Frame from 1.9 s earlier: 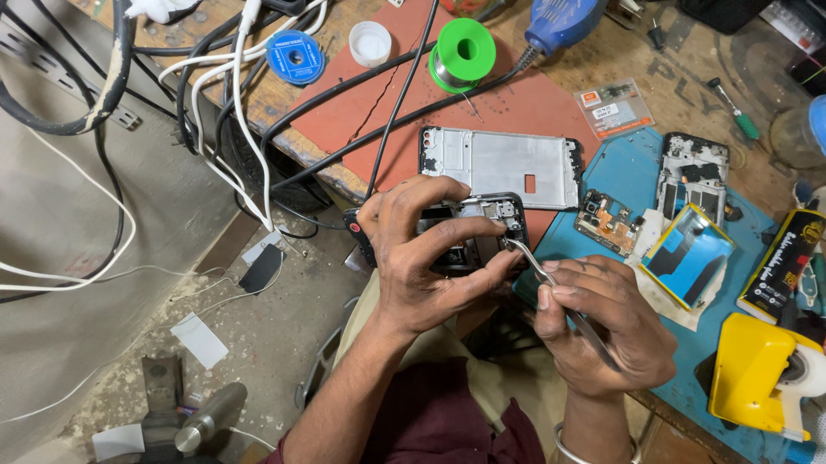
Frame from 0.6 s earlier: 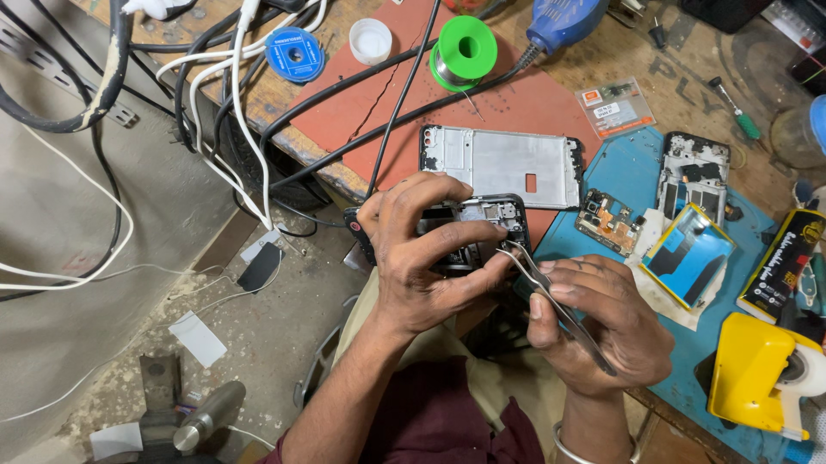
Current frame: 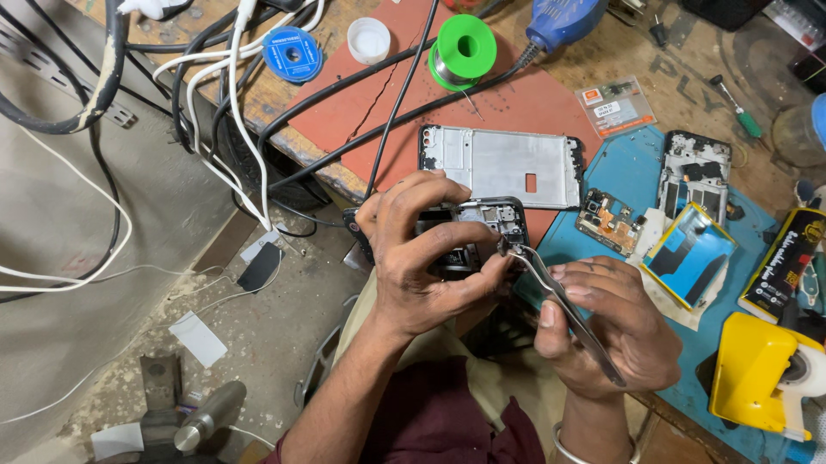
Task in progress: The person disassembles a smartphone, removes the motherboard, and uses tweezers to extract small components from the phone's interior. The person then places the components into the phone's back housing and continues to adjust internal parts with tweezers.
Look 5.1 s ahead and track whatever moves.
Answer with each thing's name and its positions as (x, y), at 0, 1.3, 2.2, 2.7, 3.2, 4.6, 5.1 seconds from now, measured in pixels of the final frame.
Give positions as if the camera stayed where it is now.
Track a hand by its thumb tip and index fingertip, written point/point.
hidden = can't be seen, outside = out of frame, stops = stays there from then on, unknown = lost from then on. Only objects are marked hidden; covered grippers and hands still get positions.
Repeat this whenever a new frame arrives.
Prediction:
open smartphone chassis with orange flex cable: (452, 238) (454, 239) (465, 238) (467, 314) (457, 354) (464, 383) (465, 387)
curved metal tweezers: (570, 316) (558, 313) (584, 277) (607, 308) (578, 301) (569, 385) (570, 392)
left hand: (505, 261)/(487, 239) (496, 260)/(488, 238) (505, 275)/(478, 252) (417, 283)/(422, 245) (441, 274)/(505, 301) (425, 272)/(518, 266) (427, 276)/(524, 272)
right hand: (550, 299)/(581, 288) (539, 289)/(564, 285) (531, 267)/(562, 250) (548, 301)/(584, 284) (521, 311)/(551, 276) (523, 374)/(549, 334) (529, 380)/(549, 343)

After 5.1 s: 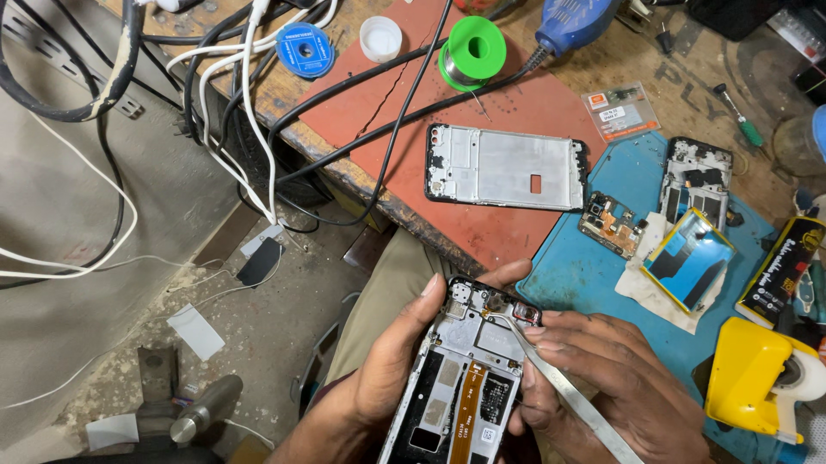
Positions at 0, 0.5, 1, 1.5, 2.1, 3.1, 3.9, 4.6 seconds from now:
open smartphone chassis with orange flex cable: (465, 384) (479, 387) (483, 386) (480, 380) (485, 380) (482, 385) (482, 391) (490, 396)
curved metal tweezers: (568, 391) (562, 393) (552, 395) (539, 389) (537, 402) (518, 403) (540, 407) (554, 415)
left hand: (430, 273)/(525, 272) (440, 289)/(519, 264) (450, 307)/(519, 264) (433, 286)/(510, 253) (442, 311)/(506, 259) (429, 319)/(504, 263) (422, 296)/(510, 261) (443, 322)/(515, 271)
right hand: (528, 378)/(548, 342) (529, 382)/(552, 347) (523, 365)/(540, 343) (509, 371)/(533, 346) (505, 377)/(520, 361) (496, 403)/(512, 385) (513, 398)/(537, 380) (531, 403)/(540, 383)

